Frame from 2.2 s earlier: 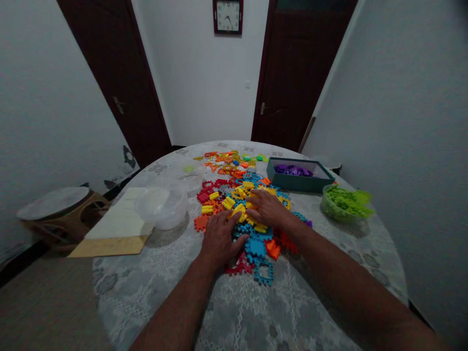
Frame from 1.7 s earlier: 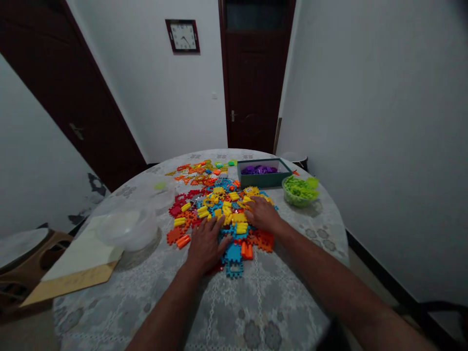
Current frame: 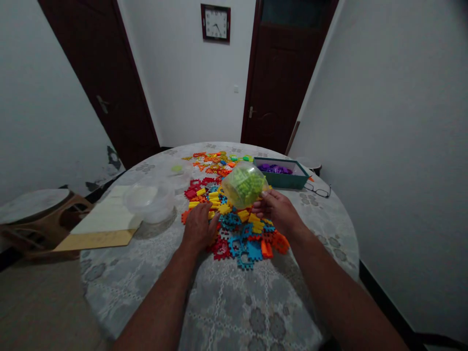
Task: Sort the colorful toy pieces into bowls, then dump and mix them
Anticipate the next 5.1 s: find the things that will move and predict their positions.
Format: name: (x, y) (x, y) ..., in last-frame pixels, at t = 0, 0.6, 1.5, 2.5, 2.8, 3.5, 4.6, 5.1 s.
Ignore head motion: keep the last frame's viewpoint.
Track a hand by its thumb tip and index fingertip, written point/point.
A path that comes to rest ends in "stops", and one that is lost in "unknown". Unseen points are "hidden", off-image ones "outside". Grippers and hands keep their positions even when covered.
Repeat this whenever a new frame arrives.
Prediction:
clear plastic bowl: (244, 185) (250, 172) (330, 207) stops
teal cardboard box: (281, 174) (281, 174) (281, 174) (281, 174) (281, 174) (277, 170) (235, 182) hidden
bunch of green toy pieces: (246, 186) (243, 200) (243, 200) (228, 192) (231, 195) (236, 196) hidden hidden
bunch of purple toy pieces: (276, 169) (276, 169) (276, 169) (276, 169) (276, 169) (272, 166) hidden (243, 201)
left hand: (217, 214)/(214, 206) (222, 216)/(215, 199) (225, 218)/(223, 206) (227, 222)/(223, 206) (227, 223)/(224, 207) (235, 229)/(231, 210) (212, 214)/(210, 203) (214, 213)/(211, 201)
right hand: (260, 192)/(260, 197) (270, 182)/(269, 190) (332, 215)/(338, 211) (247, 199)/(247, 193) (245, 196)/(241, 190) (282, 177)/(284, 174) (245, 160)/(241, 167) unknown

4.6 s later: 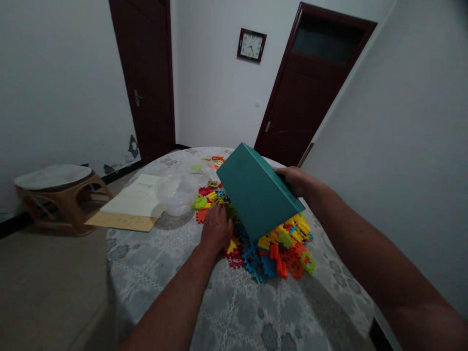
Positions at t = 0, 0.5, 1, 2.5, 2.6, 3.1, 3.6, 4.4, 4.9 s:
teal cardboard box: (258, 190) hidden hidden (295, 185) stops
bunch of purple toy pieces: hidden (258, 210) (258, 210) (258, 210) (258, 210) (250, 200) (256, 196) (262, 203) (264, 202)
left hand: (230, 217)/(229, 206) (232, 216)/(230, 204) (242, 220)/(240, 208) (255, 229)/(254, 211) (260, 234)/(258, 215) (249, 232)/(246, 217) (255, 231)/(257, 216) (259, 250)/(256, 225) (270, 266)/(266, 238)

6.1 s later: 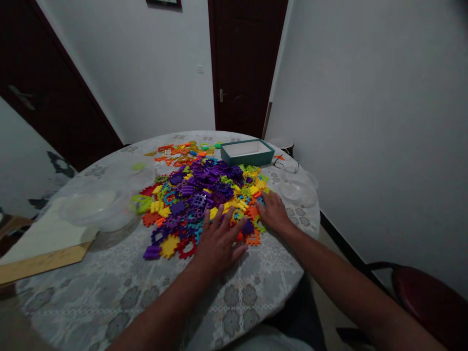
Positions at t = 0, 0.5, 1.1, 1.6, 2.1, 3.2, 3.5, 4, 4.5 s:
clear plastic bowl: (298, 188) (298, 188) (292, 184) (284, 187) stops
handful of yellow toy blocks: hidden hidden (250, 189) (248, 189) (248, 194) (249, 196) (252, 198) (238, 205) (281, 171)
left hand: (245, 246)/(245, 220) (235, 236)/(237, 220) (235, 235)/(233, 220) (226, 228)/(230, 219) (222, 225)/(226, 218) (225, 217)/(222, 211) (227, 209)/(220, 207) (225, 200)/(228, 203) (217, 206)/(217, 208)
right hand: (259, 203)/(262, 193) (245, 209)/(244, 197) (291, 188)/(291, 189) (251, 193)/(248, 186) (252, 196)/(247, 190) (250, 191)/(252, 188) (250, 193)/(249, 189) (238, 202)/(235, 202) (276, 170)/(280, 168)

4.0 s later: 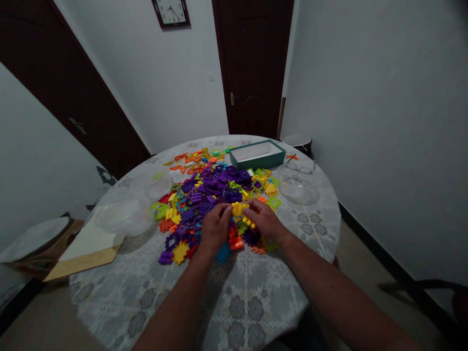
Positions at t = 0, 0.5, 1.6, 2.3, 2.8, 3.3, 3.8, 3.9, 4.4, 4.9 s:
handful of yellow toy blocks: (243, 213) (288, 175) (293, 188) stops
handful of yellow toy blocks: hidden hidden hidden (261, 199) (261, 203) (251, 206) (238, 210) (234, 211) (236, 211) (241, 211)
left hand: (230, 207)/(234, 210) (221, 214)/(222, 216) (215, 211)/(218, 212) (223, 226)/(222, 218) (224, 219)/(223, 218) (223, 216)/(221, 214) (217, 211)/(221, 209) (221, 212)/(225, 211) (177, 218)/(181, 212) (179, 219)/(171, 216)
right hand: (242, 209)/(241, 209) (282, 174)/(287, 171) (249, 194)/(245, 192) (261, 201)/(257, 195) (261, 204)/(258, 200) (248, 207)/(246, 204) (240, 208)/(236, 206) (235, 207)/(232, 203) (233, 209)/(237, 208) (232, 213)/(234, 209)

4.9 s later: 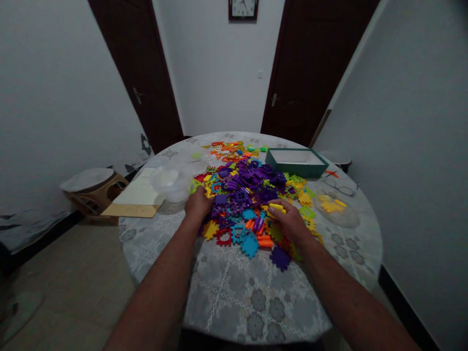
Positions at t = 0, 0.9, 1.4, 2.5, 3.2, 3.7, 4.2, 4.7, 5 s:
handful of yellow toy blocks: (276, 209) (277, 214) (316, 192) (337, 204) (337, 204) (337, 204) (337, 204) hidden hidden
handful of yellow toy blocks: hidden hidden (206, 184) (252, 204) (282, 214) (287, 214) (278, 216) (345, 192) (333, 203)
left hand: (212, 198)/(205, 193) (273, 223)/(275, 222) (210, 192)/(207, 184) (254, 206)/(247, 199) (211, 179)/(210, 173) (213, 179)/(210, 176) (269, 215)/(268, 215) (230, 225)/(230, 222) (212, 232)/(213, 225)
right hand: (268, 208)/(267, 205) (277, 208)/(270, 207) (310, 189)/(312, 186) (295, 207)/(293, 190) (281, 218)/(276, 210) (284, 217)/(279, 208) unknown

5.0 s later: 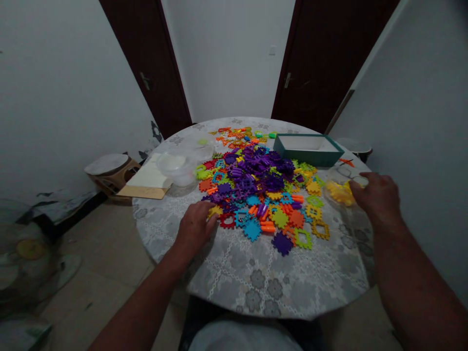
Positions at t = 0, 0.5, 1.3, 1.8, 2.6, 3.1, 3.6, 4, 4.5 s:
small yellow toy block: hidden hidden hidden hidden (267, 179) (259, 184) (259, 185) (282, 178) (341, 180)
left hand: (216, 215)/(217, 208) (218, 220)/(219, 218) (246, 225)/(250, 204) (251, 216)/(245, 199) (254, 204)/(250, 195) (253, 203)/(258, 194) (255, 207)/(257, 206) (255, 205)/(257, 202) (248, 193)/(249, 189)
right hand: (352, 181)/(357, 178) (281, 245)/(275, 228) (263, 202)/(262, 194) (263, 185)/(253, 178) (275, 184)/(272, 180) (265, 181)/(264, 183) (264, 188)/(264, 186) (291, 178)/(287, 180) (361, 177)/(359, 179)

